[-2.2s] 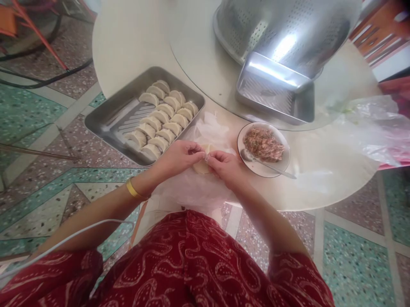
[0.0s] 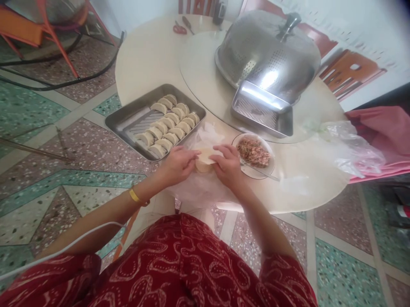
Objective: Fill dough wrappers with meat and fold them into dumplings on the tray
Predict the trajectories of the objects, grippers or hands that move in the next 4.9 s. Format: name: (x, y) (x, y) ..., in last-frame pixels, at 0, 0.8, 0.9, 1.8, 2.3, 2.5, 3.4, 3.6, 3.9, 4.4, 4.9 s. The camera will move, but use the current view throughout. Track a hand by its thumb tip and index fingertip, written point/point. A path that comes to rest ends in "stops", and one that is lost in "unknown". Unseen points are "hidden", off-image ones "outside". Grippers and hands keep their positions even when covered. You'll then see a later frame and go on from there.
round dough wrapper: (206, 157) (192, 179) (192, 185) (168, 218) (196, 213) (194, 221) (201, 211) (207, 200) (214, 197) (216, 199) (214, 202)
metal spoon: (258, 171) (258, 171) (258, 171) (258, 171) (258, 171) (258, 171) (258, 171) (258, 171) (256, 167) (258, 160) (265, 168)
left hand: (193, 162)/(201, 157) (182, 158)/(210, 164) (174, 167)/(204, 168) (128, 195)/(193, 197) (177, 184)/(218, 193) (179, 181)/(218, 195) (191, 188)/(212, 194) (199, 180)/(218, 186) (208, 176)/(226, 179) (212, 181)/(229, 185) (209, 184)/(227, 191)
right hand: (214, 159)/(208, 160) (205, 179)/(200, 185) (201, 179)/(195, 182) (195, 236)/(189, 229) (202, 234)/(194, 234) (206, 244)/(199, 238) (232, 192)/(231, 189) (272, 190)/(269, 188) (281, 175)/(279, 172) (264, 159)/(257, 164) (269, 181)/(262, 175)

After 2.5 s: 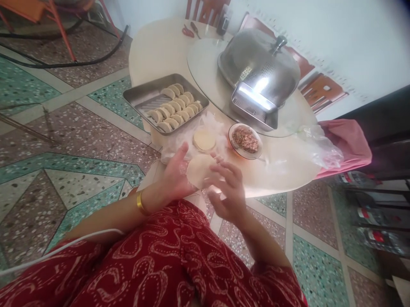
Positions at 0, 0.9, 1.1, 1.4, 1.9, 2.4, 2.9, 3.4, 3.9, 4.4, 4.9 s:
round dough wrapper: (201, 171) (203, 172) (208, 164) (213, 165) (215, 167) (213, 170) (210, 167) (211, 169) (212, 169) (215, 169) (227, 161)
metal spoon: (251, 154) (251, 154) (251, 154) (248, 150) (250, 144) (255, 149) (250, 157) (254, 154) (255, 155) (257, 157) (258, 160)
left hand: (189, 142)/(220, 155) (196, 153)/(213, 160) (203, 148)/(218, 155) (209, 148)/(223, 153) (213, 152)/(226, 157) (210, 155)/(224, 163) (207, 153)/(220, 157) (208, 155)/(221, 161) (209, 155)/(223, 162) (214, 153)/(226, 160) (222, 143)/(237, 151)
right hand: (210, 185)/(204, 181) (229, 161)/(227, 162) (259, 164)/(257, 165) (267, 153)/(265, 153) (254, 141)/(248, 145) (257, 157)/(252, 152) (257, 161)/(251, 158) (261, 159)/(255, 158) (264, 160)/(257, 158) (270, 156)/(262, 158) (272, 163)/(265, 162)

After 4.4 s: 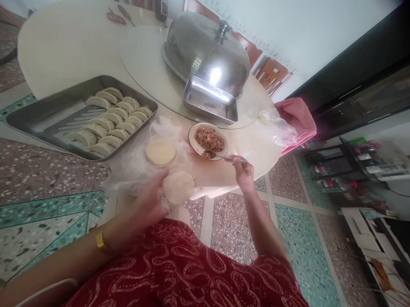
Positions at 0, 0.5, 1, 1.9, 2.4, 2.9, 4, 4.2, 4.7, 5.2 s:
round dough wrapper: (179, 187) (190, 174) (184, 177) (187, 176) (185, 176) stops
metal spoon: (224, 158) (221, 166) (212, 186) (220, 157) (226, 153) (213, 146) (217, 152) (218, 157) (224, 153) (223, 153)
left hand: (173, 170)/(190, 172) (179, 156)/(199, 159) (172, 159)/(191, 162) (178, 161)/(195, 164) (175, 161)/(192, 164) (176, 161)/(192, 163) (174, 163)/(191, 165) stops
right hand: (234, 156)/(228, 158) (234, 168)/(227, 167) (230, 194)/(224, 188) (226, 163)/(220, 160) (236, 156)/(229, 155) (217, 151)/(211, 150) (219, 156)/(214, 154) (224, 163)/(218, 160) (228, 158)/(223, 156) (228, 157)/(221, 155)

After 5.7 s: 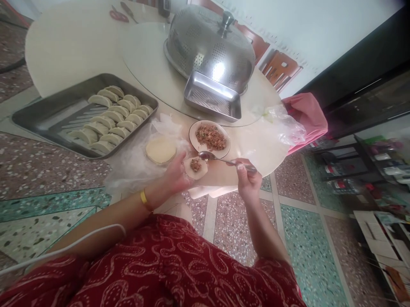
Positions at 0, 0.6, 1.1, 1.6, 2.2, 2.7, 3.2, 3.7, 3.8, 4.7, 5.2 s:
round dough wrapper: (195, 166) (185, 171) (176, 174) (171, 176) (171, 178) (171, 178) (188, 194) (184, 204) (185, 201) (186, 190) (167, 198)
metal spoon: (226, 161) (205, 185) (191, 196) (172, 229) (189, 196) (217, 158) (215, 165) stops
left hand: (186, 152)/(204, 154) (174, 153)/(193, 155) (161, 156)/(185, 157) (157, 158)/(182, 160) (156, 158)/(180, 159) (157, 160)/(182, 161) (180, 172)/(200, 176) (179, 185)/(193, 185) (179, 186)/(193, 184) (172, 173)/(193, 172) (148, 173)/(180, 173)
right hand: (238, 165)/(231, 164) (228, 191)/(220, 188) (221, 200)/(213, 198) (218, 216)/(206, 218) (228, 182)/(219, 179) (235, 159)/(231, 158) (229, 186)/(225, 182) (191, 191)/(190, 193) (194, 189)/(193, 190) (269, 158)/(257, 151) (183, 190)/(161, 176)

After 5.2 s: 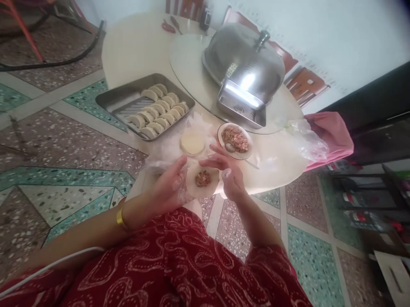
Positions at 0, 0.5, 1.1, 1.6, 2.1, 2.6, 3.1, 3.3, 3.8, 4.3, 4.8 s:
round dough wrapper: (202, 179) (188, 176) (193, 176) (199, 174) (206, 174) (198, 174) (192, 163) (193, 162) (192, 154) (189, 151) (196, 156)
left hand: (191, 156)/(216, 160) (171, 151)/(201, 156) (176, 150)/(206, 156) (186, 151)/(211, 157) (194, 149)/(219, 157) (184, 147)/(213, 153) (175, 137)/(207, 142) (175, 136)/(205, 142) (172, 134)/(201, 134) (164, 131)/(195, 128) (177, 136)/(206, 138)
right hand: (225, 170)/(207, 157) (220, 169)/(198, 156) (230, 176)/(208, 161) (290, 164)/(279, 160) unknown

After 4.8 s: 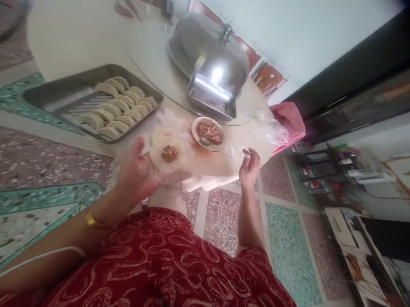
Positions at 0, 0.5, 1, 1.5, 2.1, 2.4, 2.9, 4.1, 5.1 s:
round dough wrapper: (169, 154) (181, 158) (175, 168) (166, 158) (162, 156) (158, 151) (160, 153) (166, 158) (180, 177)
left hand: (144, 135)/(177, 134) (159, 139)/(183, 139) (158, 143)/(189, 145) (142, 139)/(177, 137) (128, 133)/(169, 128) (118, 128)/(162, 126) (125, 133)/(168, 128) (135, 132)/(176, 133) (151, 144)/(198, 144)
right hand: (246, 157)/(246, 148) (251, 153)/(244, 150) (182, 189)/(171, 165) (162, 191)/(150, 167) (158, 196)/(146, 174) (160, 202)/(149, 179) (152, 204)/(144, 183) (190, 175)/(185, 170) (186, 167)/(189, 166)

